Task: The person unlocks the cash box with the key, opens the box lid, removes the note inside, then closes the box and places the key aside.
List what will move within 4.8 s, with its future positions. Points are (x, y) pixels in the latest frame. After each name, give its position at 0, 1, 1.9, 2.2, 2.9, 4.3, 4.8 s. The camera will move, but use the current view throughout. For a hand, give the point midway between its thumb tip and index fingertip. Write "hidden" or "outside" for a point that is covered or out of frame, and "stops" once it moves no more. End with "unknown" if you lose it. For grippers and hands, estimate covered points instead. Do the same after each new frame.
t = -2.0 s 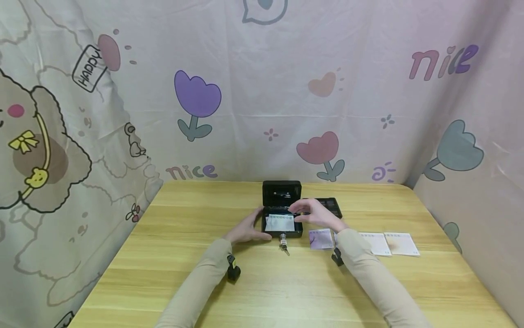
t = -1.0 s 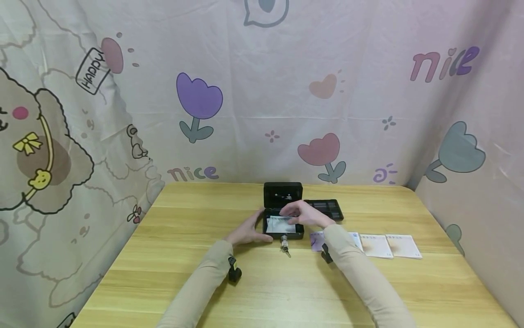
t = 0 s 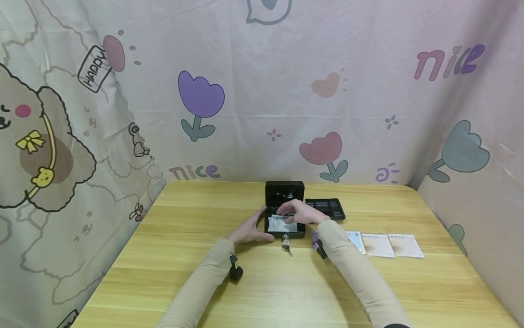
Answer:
pale green folded banknote: (284, 224) (287, 224) (290, 221) (290, 219) (292, 219) (326, 256) (330, 263)
right hand: (276, 220) (275, 218) (277, 213) (278, 210) (282, 210) (316, 247) (319, 253)

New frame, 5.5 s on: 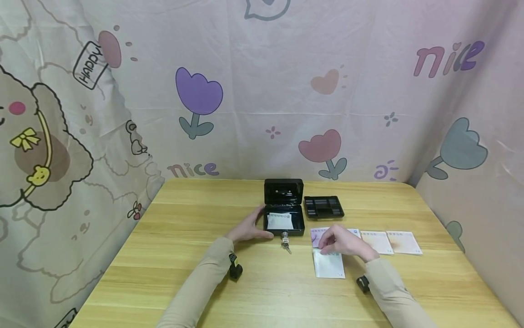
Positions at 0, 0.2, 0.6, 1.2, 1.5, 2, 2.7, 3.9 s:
right hand: (318, 255) (317, 256) (317, 255) (315, 252) (312, 248) (307, 240) (293, 223) (281, 214)

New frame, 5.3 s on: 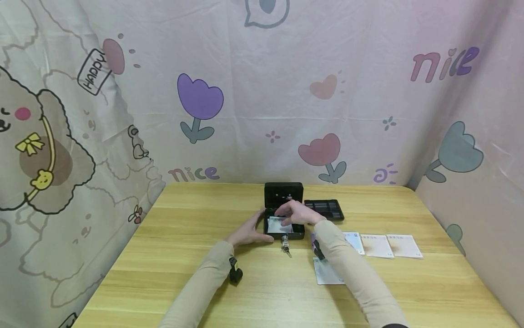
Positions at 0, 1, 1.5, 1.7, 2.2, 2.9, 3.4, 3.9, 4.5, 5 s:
pale green folded banknote: (280, 225) (280, 224) (280, 224) (280, 224) (280, 223) (281, 220) (283, 218) (290, 220) (304, 226) (322, 239)
right hand: (273, 222) (272, 222) (272, 221) (272, 221) (273, 218) (275, 214) (280, 210) (287, 211) (300, 216) (317, 229)

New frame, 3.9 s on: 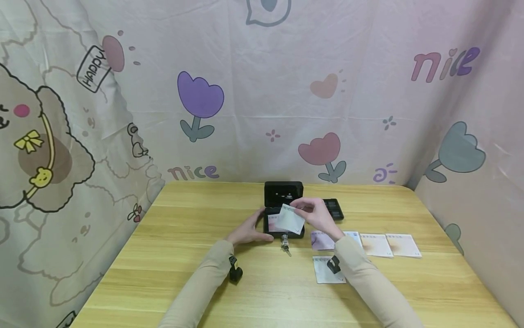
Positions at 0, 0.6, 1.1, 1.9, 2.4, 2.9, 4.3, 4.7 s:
pale green folded banknote: (291, 219) (303, 225) (321, 239) (351, 253) (360, 262) (361, 266) (366, 267) (366, 267)
right hand: (287, 210) (300, 215) (317, 228) (345, 244) (352, 253) (353, 257) (330, 230) (306, 224)

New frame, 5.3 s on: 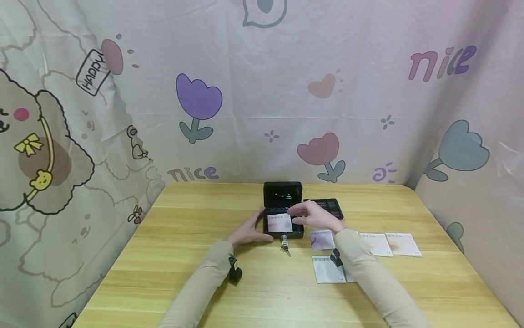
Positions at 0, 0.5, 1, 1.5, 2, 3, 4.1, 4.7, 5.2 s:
right hand: (285, 218) (279, 218) (275, 221) (274, 221) (270, 222) (267, 222) (269, 215) (274, 211) (279, 209)

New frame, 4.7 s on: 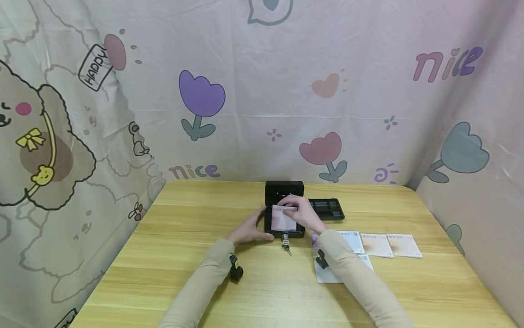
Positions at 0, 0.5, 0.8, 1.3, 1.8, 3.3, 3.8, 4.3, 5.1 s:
pink folded banknote: (284, 218) (289, 218) (296, 220) (318, 234) (347, 240) (394, 264) (391, 267) (390, 269) (390, 272)
right hand: (275, 210) (281, 209) (288, 211) (311, 223) (340, 229) (387, 253) (384, 258) (383, 260) (379, 255)

